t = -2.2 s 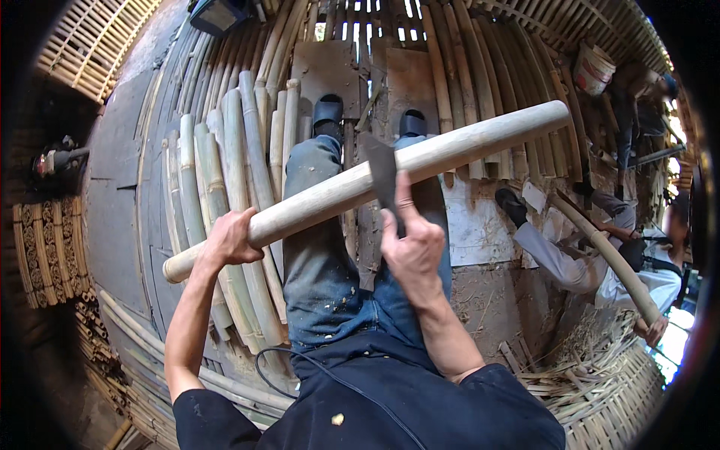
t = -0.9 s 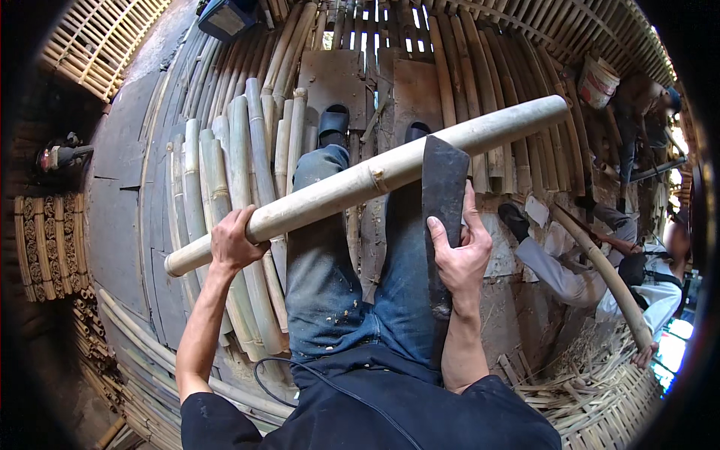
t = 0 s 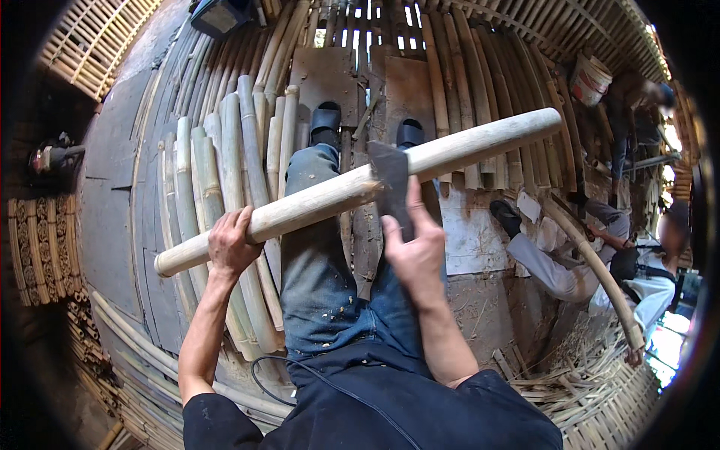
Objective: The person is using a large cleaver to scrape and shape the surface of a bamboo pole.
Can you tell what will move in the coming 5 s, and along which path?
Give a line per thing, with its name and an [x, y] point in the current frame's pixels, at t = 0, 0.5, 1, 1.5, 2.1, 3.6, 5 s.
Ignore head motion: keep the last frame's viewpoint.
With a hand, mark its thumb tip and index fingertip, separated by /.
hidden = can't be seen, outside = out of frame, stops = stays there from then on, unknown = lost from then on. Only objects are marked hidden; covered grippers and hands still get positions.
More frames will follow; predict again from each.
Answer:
large dark cleaver: [393, 200] [377, 205] [373, 205] [350, 217] [392, 202] [468, 197] [423, 203]
pale green bamboo pole: [362, 186] [352, 187] [346, 189] [359, 186] [363, 191] [366, 184] [365, 189]
left hand: [257, 231]/[250, 208] [256, 235]/[248, 212] [246, 239]/[239, 219] [253, 238]/[251, 216] [253, 239]/[252, 217] [253, 237]/[254, 207] [252, 246]/[250, 209]
right hand: [398, 214]/[424, 168] [380, 227]/[401, 180] [380, 230]/[398, 183] [353, 240]/[367, 190] [384, 226]/[409, 180] [451, 202]/[479, 168] [414, 222]/[426, 207]

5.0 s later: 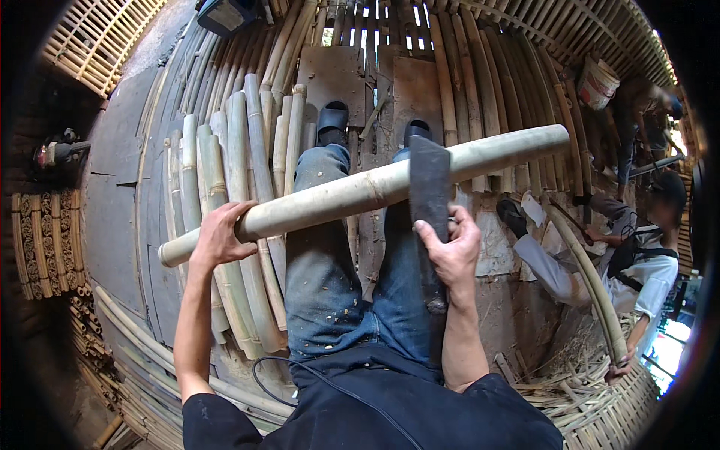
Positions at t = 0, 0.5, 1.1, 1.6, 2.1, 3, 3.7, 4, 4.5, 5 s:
large dark cleaver: [430, 205] [407, 207] [389, 193] [477, 193] [464, 190] [307, 232] [381, 206] [401, 201] [422, 195] [407, 196]
left hand: [255, 245]/[254, 207] [253, 236]/[247, 216] [248, 228]/[250, 209] [250, 230]/[252, 212] [255, 234]/[260, 217] stops
right hand: [420, 223]/[433, 208] [403, 228]/[409, 224] [397, 209]/[413, 206] [456, 200]/[468, 202] [446, 198]/[457, 200] [320, 248]/[335, 240] [380, 222]/[392, 218] [401, 216]/[415, 212] [419, 212]/[432, 210] [400, 215]/[413, 214]

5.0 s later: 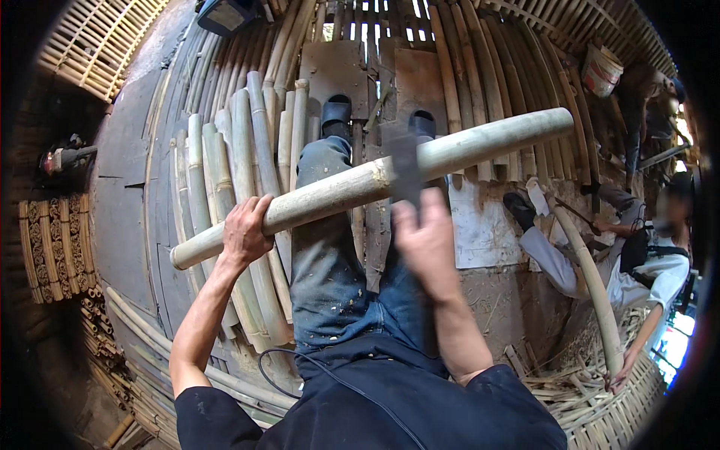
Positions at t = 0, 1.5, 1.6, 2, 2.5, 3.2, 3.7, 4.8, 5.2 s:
large dark cleaver: [406, 186] [396, 190] [382, 194] [383, 196] [406, 191] [439, 189] [451, 191] [389, 193] [323, 224]
pale green bamboo pole: [374, 180] [370, 177] [360, 179] [356, 178] [369, 173] [371, 173] [374, 179] [369, 180] [375, 176]
left hand: [265, 230]/[269, 198] [262, 238]/[270, 204] [261, 241]/[268, 207] [260, 241]/[265, 209] [266, 243]/[272, 209] [261, 247]/[271, 208] [271, 227]/[265, 201] [269, 230]/[264, 207] [274, 232]/[268, 205]
right hand: [399, 204]/[413, 203] [397, 206]/[413, 200] [379, 211]/[395, 203] [384, 209]/[401, 205] [394, 208]/[409, 204] [426, 204]/[445, 185] [439, 202]/[474, 163] [392, 220]/[416, 171] [342, 243]/[352, 194]

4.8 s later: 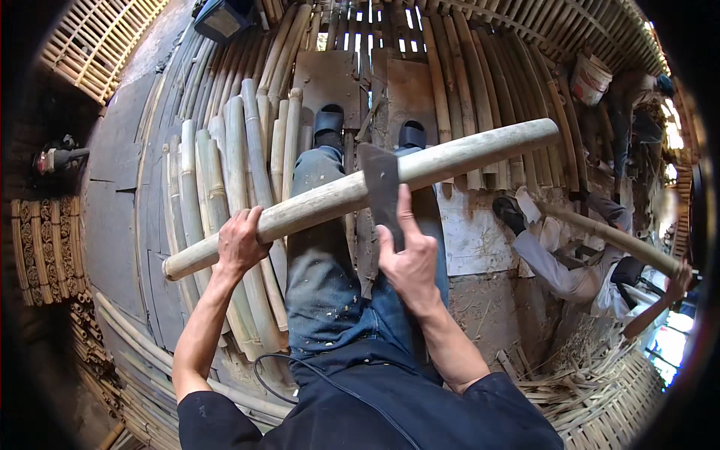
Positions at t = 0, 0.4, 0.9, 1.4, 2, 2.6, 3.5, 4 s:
large dark cleaver: [385, 200] [319, 231] [523, 223] [458, 230] [442, 226] [451, 225] [456, 225] [448, 225]
pale green bamboo pole: [362, 189] [369, 185] [275, 170] [221, 217] [221, 159] stops
yellowish tan bamboo pole: [440, 96] [440, 96] [440, 96] [440, 96] [440, 96] [440, 96] [418, 63] [376, 79]
left hand: [263, 236]/[259, 213] [269, 238]/[264, 211] [241, 266]/[227, 248] [244, 296]/[225, 296] [237, 257]/[222, 250] [409, 118]/[403, 111] [418, 98]/[404, 100] [284, 198]/[279, 150]
right hand: [387, 227]/[411, 180] [338, 250]/[349, 201] [514, 225]/[535, 205] [455, 239]/[470, 208] [439, 242]/[457, 206] [441, 241]/[462, 221] [446, 242]/[466, 226] [440, 241]/[458, 211]

